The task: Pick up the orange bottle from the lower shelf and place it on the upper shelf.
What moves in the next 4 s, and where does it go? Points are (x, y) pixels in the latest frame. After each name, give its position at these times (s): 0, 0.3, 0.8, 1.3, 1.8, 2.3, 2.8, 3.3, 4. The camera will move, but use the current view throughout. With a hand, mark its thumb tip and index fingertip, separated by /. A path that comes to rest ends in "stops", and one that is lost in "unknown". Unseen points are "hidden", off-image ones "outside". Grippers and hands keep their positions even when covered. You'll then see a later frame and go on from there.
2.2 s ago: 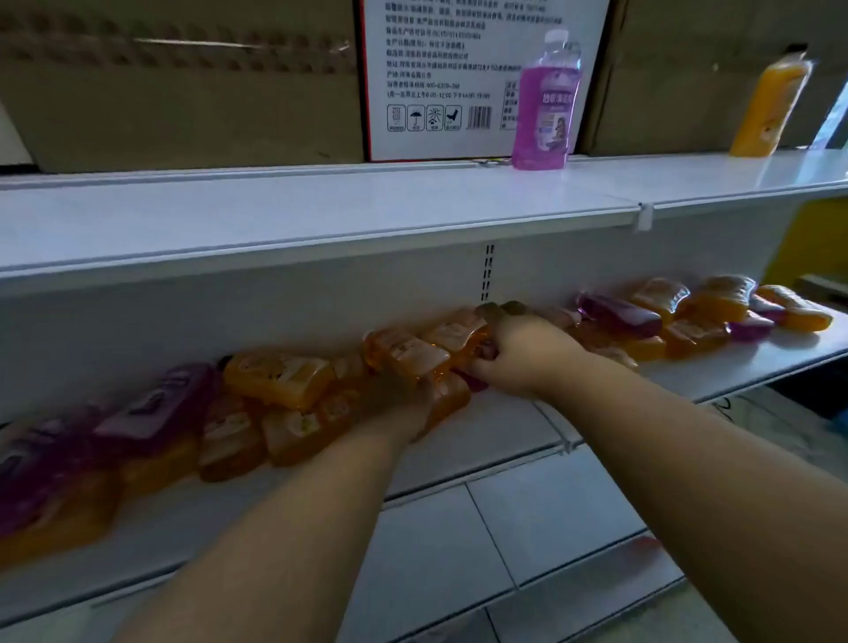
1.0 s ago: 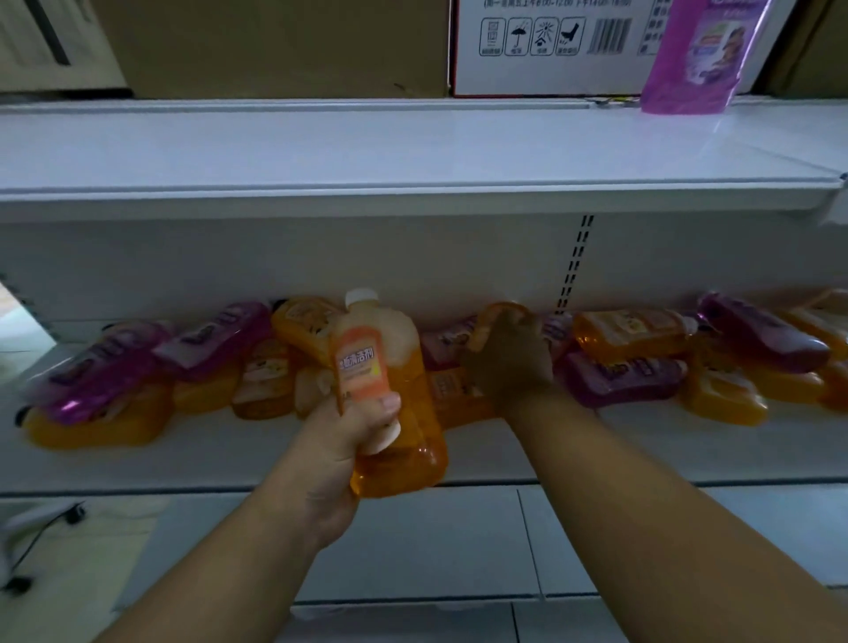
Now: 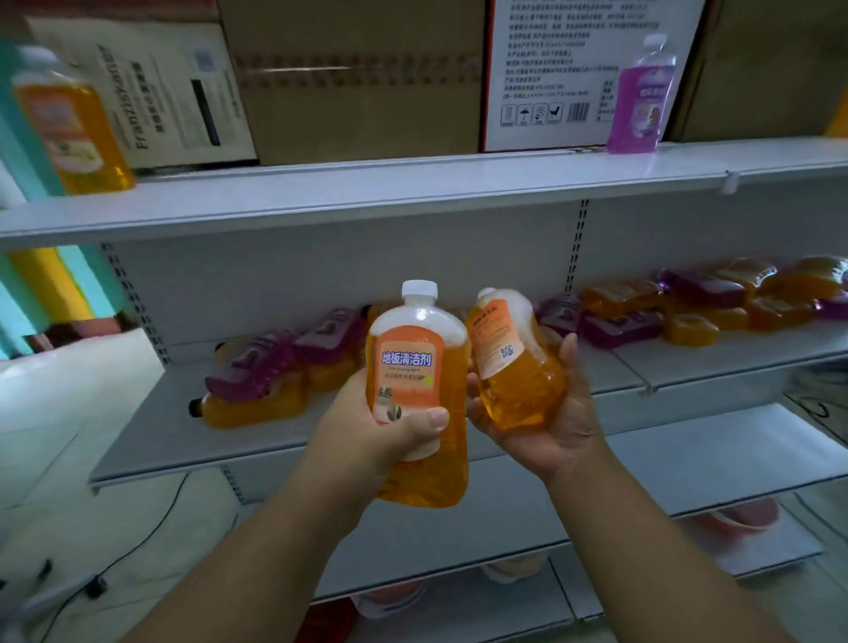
clear orange bottle with white cap: (417, 398) (329, 341) (110, 153) (141, 104) (144, 134) stops
clear orange bottle with white cap: (514, 361) (492, 305) (331, 100) (263, 49) (220, 119) (206, 123) stops
left hand: (445, 421)/(421, 370) (357, 358)/(348, 310) (121, 148)/(135, 125) (173, 103)/(137, 84) (171, 137)/(128, 117) (157, 139)/(132, 37) (153, 133)/(134, 55) (155, 131)/(133, 47) (166, 196)/(164, 179)
right hand: (559, 332)/(475, 343) (522, 284)/(462, 281) (346, 25)/(305, 90) (216, 25)/outside (190, 125)/(234, 50) (191, 135)/(206, 46) (187, 131)/(199, 51) (191, 135)/(202, 49) (198, 140)/(206, 62)

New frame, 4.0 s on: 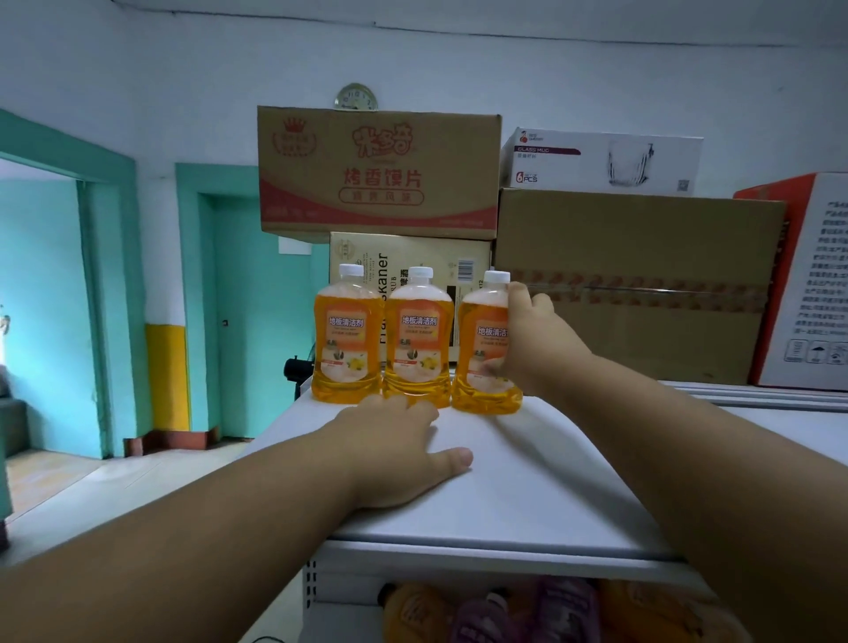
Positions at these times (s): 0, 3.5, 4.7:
clear orange bottle with white cap: (490, 345) (612, 409) hidden
opaque orange bottle with black cap: (643, 610) outside outside
left hand: (471, 453)/(438, 407) outside unknown
right hand: (479, 363)/(507, 286) outside unknown

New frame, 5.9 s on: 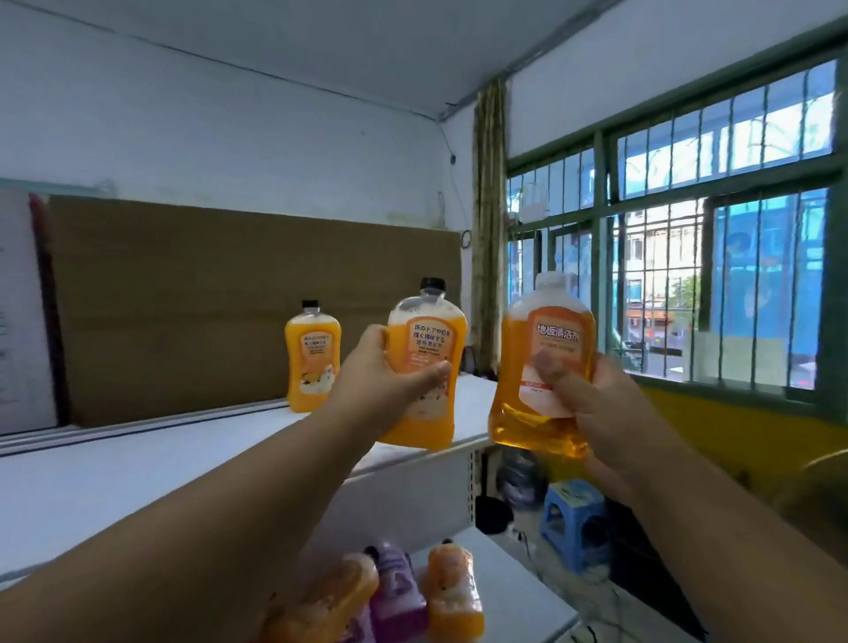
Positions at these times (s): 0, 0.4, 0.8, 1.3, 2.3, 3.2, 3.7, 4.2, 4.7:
opaque orange bottle with black cap: (424, 367) (399, 362) (402, 358) (369, 352) (390, 344) hidden hidden hidden hidden
clear orange bottle with white cap: (545, 367) (475, 348) (459, 345) (441, 359) (434, 339) hidden hidden hidden hidden
left hand: (447, 361)/(405, 336) (422, 363)/(382, 346) (416, 379)/(406, 303) (385, 364)/(370, 304) (406, 365)/(388, 322) unknown
right hand: (537, 353)/(540, 350) (465, 347)/(472, 329) (454, 346)/(452, 328) (437, 357)/(439, 338) (432, 343)/(450, 301) unknown

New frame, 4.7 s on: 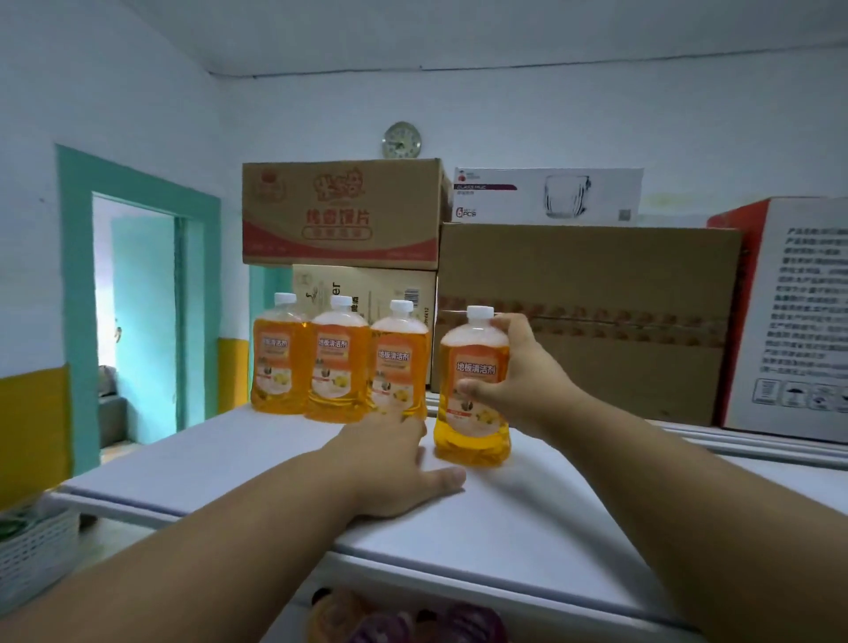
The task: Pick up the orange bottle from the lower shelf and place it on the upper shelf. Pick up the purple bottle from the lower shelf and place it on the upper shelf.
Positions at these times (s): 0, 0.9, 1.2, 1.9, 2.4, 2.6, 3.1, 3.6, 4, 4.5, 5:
clear orange bottle with white cap: (474, 387) (464, 372) (464, 371) (463, 378) (463, 378) (463, 378) (463, 378) (463, 378) (463, 378) (463, 378) hidden
purple bottle with white cap: (382, 628) (382, 628) (382, 628) (382, 628) (382, 628) outside outside outside outside hidden hidden
purple bottle with white cap: (469, 624) (469, 624) (469, 624) (469, 624) (469, 624) (469, 624) outside outside outside hidden hidden
left hand: (468, 474)/(430, 425) (462, 473)/(421, 445) (463, 472)/(425, 442) outside outside outside/(349, 631) outside outside outside unknown
right hand: (458, 382)/(484, 319) (455, 405)/(484, 306) (454, 390)/(492, 306) outside outside outside outside outside outside unknown

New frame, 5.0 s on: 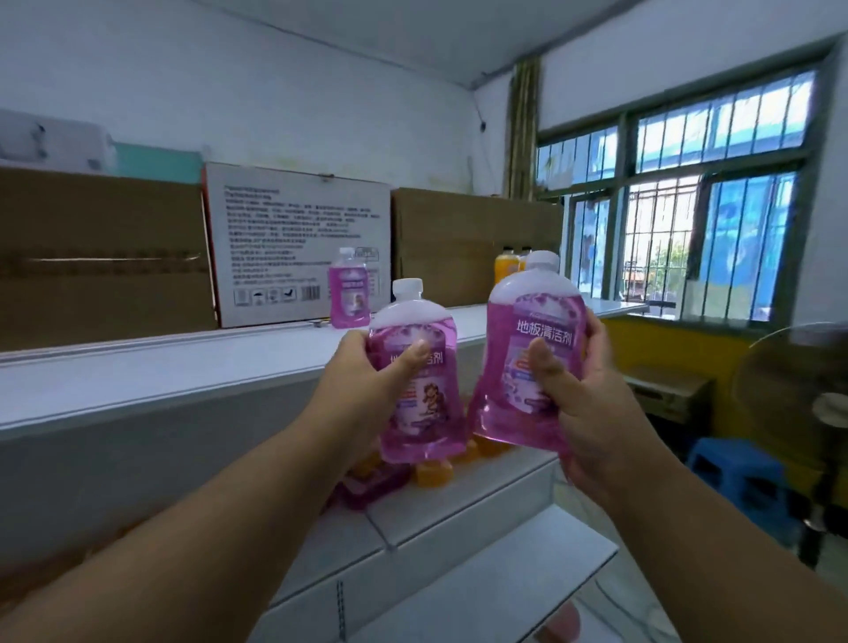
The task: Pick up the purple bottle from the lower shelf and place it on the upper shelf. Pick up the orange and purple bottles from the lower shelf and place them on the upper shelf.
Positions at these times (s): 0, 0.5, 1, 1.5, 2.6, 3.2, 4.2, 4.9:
purple bottle with white cap: (415, 374) (442, 283) (408, 293) (408, 291) (384, 287) stops
purple bottle with white cap: (527, 353) (506, 266) (462, 275) (452, 291) (430, 293) (418, 290) stops
left hand: (429, 339)/(402, 338) (456, 265)/(434, 263) (421, 286)/(402, 275) (418, 291)/(419, 248) (398, 291)/(390, 248) (443, 324)/(420, 319) (446, 320)/(423, 316) (530, 436)/(508, 427)
right hand: (528, 344)/(559, 300) (502, 260)/(531, 222) (465, 270)/(482, 240) (459, 285)/(468, 250) (438, 297)/(440, 253) (425, 298)/(424, 256) (438, 281)/(442, 246) (552, 390)/(538, 365)

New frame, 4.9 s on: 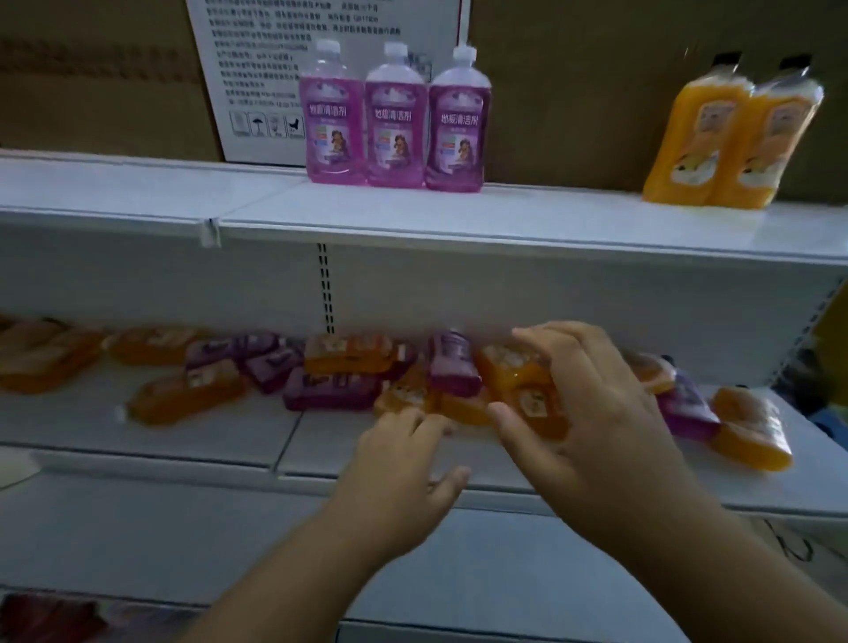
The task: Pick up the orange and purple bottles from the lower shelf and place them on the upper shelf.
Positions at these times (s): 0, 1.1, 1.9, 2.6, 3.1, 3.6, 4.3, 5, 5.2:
purple bottle with white cap: (453, 361) (469, 360) (425, 428) (447, 448) (681, 201) (594, 136) (544, 131) (531, 122) (539, 87)
opaque orange bottle with black cap: (510, 365) (528, 357) (493, 352) (634, 449) outside (778, 80) (664, 114) (649, 140) (679, 129)
left hand: (470, 462)/(457, 423) (481, 345)/(482, 342) (459, 413)/(450, 402) (475, 445)/(445, 411) (815, 159)/(677, 157) (634, 135)/(592, 114) (569, 136)/(573, 49) (555, 117)/(556, 39) (632, 130)/(624, 74)
right hand: (495, 410)/(510, 340) (520, 370)/(533, 353) (503, 342)/(500, 336) (661, 456)/(669, 367) outside (799, 48)/outside (636, 100)/(737, 0) (622, 128)/(718, 33) (654, 116)/(761, 24)

